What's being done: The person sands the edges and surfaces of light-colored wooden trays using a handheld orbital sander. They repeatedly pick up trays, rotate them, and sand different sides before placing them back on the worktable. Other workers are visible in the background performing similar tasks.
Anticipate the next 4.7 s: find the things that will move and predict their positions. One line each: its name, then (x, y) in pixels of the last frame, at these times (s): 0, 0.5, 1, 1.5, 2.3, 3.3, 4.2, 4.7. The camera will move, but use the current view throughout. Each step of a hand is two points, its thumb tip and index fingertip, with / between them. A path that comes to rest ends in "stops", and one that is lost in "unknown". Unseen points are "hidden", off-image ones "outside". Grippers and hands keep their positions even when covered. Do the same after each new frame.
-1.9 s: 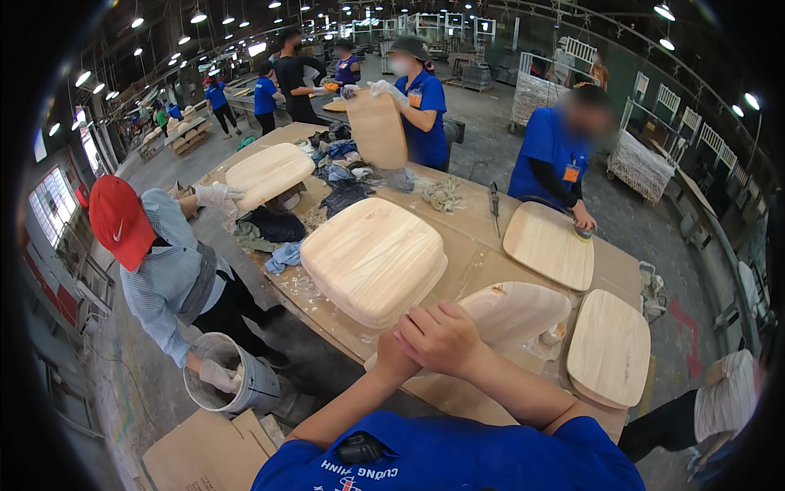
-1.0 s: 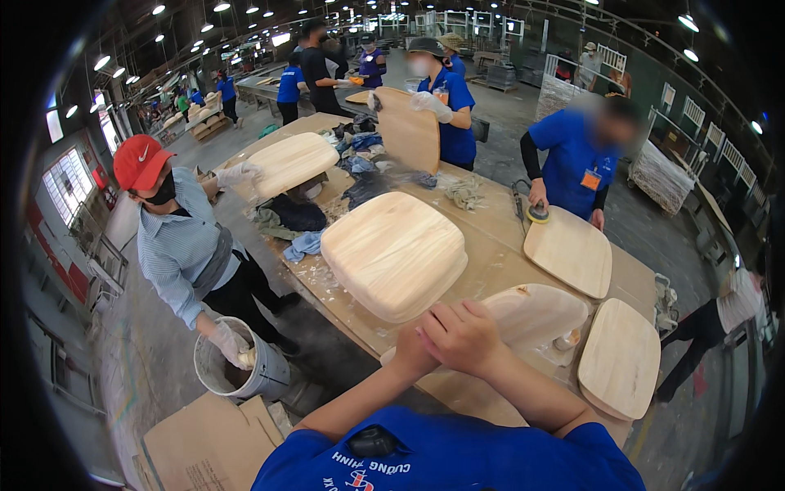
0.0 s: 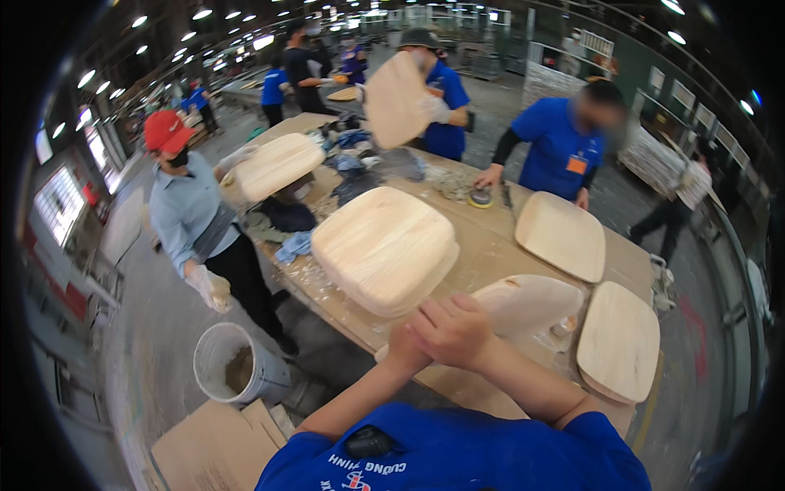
light wooden tray: (509, 313) (533, 312) (547, 319) (578, 337) (567, 347) (574, 345) (565, 330) (537, 325)
orbital sander with yellow pad: hidden (584, 397) (584, 397) (585, 395) (644, 347) (639, 345) (566, 409) (565, 389)
left hand: (442, 329)/(437, 320) (436, 320)/(425, 304) (488, 312)/(466, 287) (541, 315)/(534, 285) (550, 327)/(539, 299) (552, 327)/(544, 300) (552, 319)/(540, 292) (482, 307)/(471, 280)
right hand: (413, 329)/(425, 321) (423, 340)/(422, 324) (506, 423)/(497, 421) (562, 411)/(577, 398) (614, 359)/(633, 320) (616, 359)/(630, 321) (558, 419)/(571, 397) (552, 393)/(576, 367)

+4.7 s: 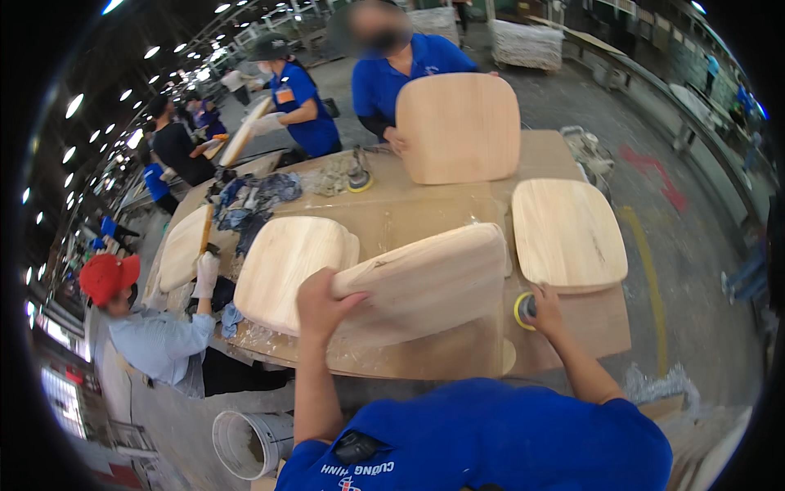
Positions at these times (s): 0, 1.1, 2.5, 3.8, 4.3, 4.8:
light wooden tray: (420, 288) (445, 293) (539, 235) (572, 225) stops
left hand: (368, 295)/(343, 277) (409, 375)/(394, 356) (444, 284)/(431, 282) (470, 351)/(466, 350) (462, 392)/(451, 388) outside
right hand: (521, 319)/(530, 283) (491, 288)/(497, 258) (619, 217)/(602, 210) (624, 359)/(609, 363) (575, 346)/(563, 346) (411, 479)/(408, 479)

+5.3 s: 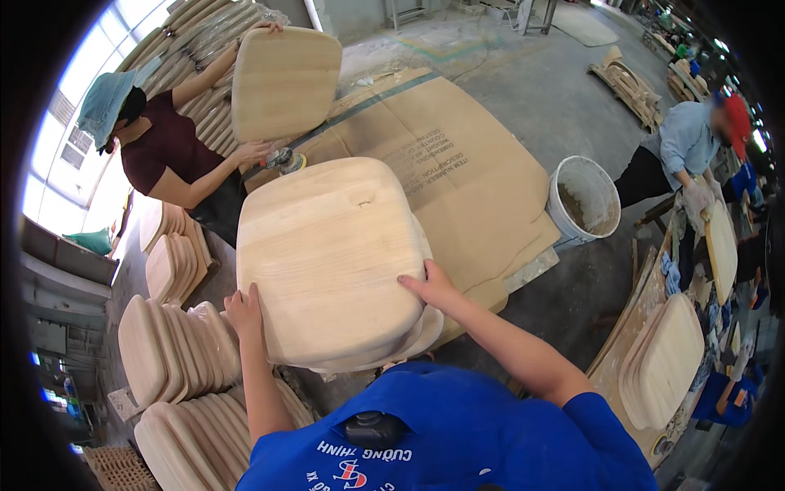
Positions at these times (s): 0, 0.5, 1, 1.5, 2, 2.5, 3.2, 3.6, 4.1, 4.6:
light wooden tray: (329, 260) (396, 253) (600, 314) (614, 478) outside (640, 483) (628, 489) (608, 490) outside outside
left hand: (254, 286)/(243, 294) (307, 224)/(291, 231) (585, 278)/(577, 236) (627, 463)/(655, 450) (628, 473)/(644, 466) (641, 416)/(654, 400) (651, 421)/(662, 404) (617, 422)/(630, 414) (642, 442)/(663, 433) (626, 429)/(642, 420)
right hand: (399, 278)/(415, 264) (447, 316)/(446, 303) (537, 365)/(533, 351) (557, 480)/(562, 485) outside outside outside outside outside outside

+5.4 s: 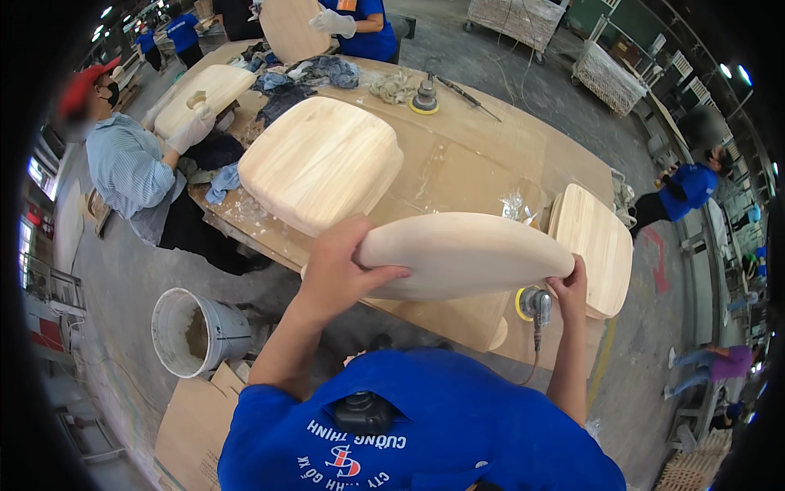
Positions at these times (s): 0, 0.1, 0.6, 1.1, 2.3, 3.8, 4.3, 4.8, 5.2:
light wooden tray: (454, 255) (468, 258) (479, 257) (481, 258) (505, 251) (401, 234) (486, 236) (494, 263) (433, 278)
left hand: (403, 271)/(379, 242) (438, 275)/(409, 242) (401, 285)/(375, 263) (398, 285)/(376, 268) (431, 317)/(444, 275) (365, 201)/(354, 169) (422, 289)/(427, 308) (413, 276)/(424, 283) (361, 250)/(361, 246)
right hand: (541, 276)/(558, 253) (534, 281)/(563, 245) (547, 256)/(586, 218) (556, 256)/(594, 215) (576, 199)/(574, 168) (448, 291)/(448, 246) (525, 193)/(543, 180) (581, 270)/(588, 268) (478, 339)/(482, 335)

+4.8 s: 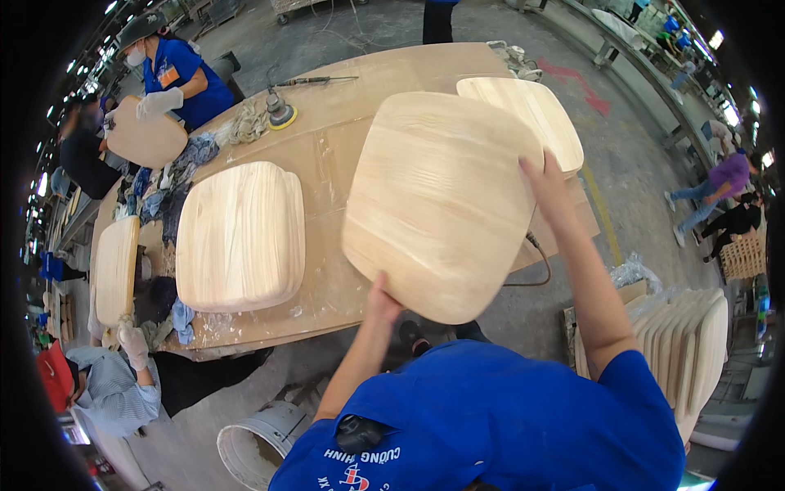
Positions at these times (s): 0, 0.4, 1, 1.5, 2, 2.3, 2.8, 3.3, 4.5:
orbital sander with yellow pad: (500, 209) (500, 209) (500, 209) (495, 211) (496, 211) (497, 211) (496, 210) (496, 211) (355, 214)
light wooden tray: (439, 206) (400, 257) (398, 250) stops
left hand: (381, 270)/(396, 266) (324, 283)/(322, 278) (439, 270)/(420, 246) (430, 234)/(416, 209) (421, 191)/(399, 175) (389, 200)/(367, 186) (355, 251)/(326, 255) (410, 260)/(378, 255) (401, 323)/(355, 313)
right hand: (520, 157)/(526, 149) (477, 279)/(479, 271) (490, 264)/(489, 267) (500, 225)/(493, 199) (501, 223)/(492, 199) (502, 221)/(493, 199) (502, 219)/(495, 197) (501, 217)/(496, 192) (361, 219)/(342, 200)

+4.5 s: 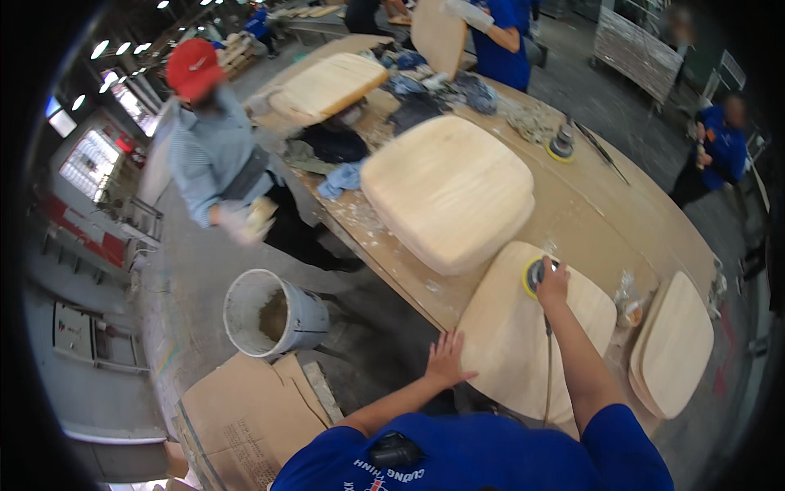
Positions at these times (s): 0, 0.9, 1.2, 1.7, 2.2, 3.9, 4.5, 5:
orbital sander with yellow pad: (540, 277) (543, 283) (548, 278) (549, 276) (509, 335) (515, 329) (496, 331) (513, 288)
right hand: (538, 285)/(544, 258) (540, 296)/(546, 269) (546, 291)/(550, 265) (546, 293)/(546, 269) (510, 350)/(508, 325) (518, 343)/(513, 319) (502, 344)/(495, 319) (514, 299)/(513, 270)

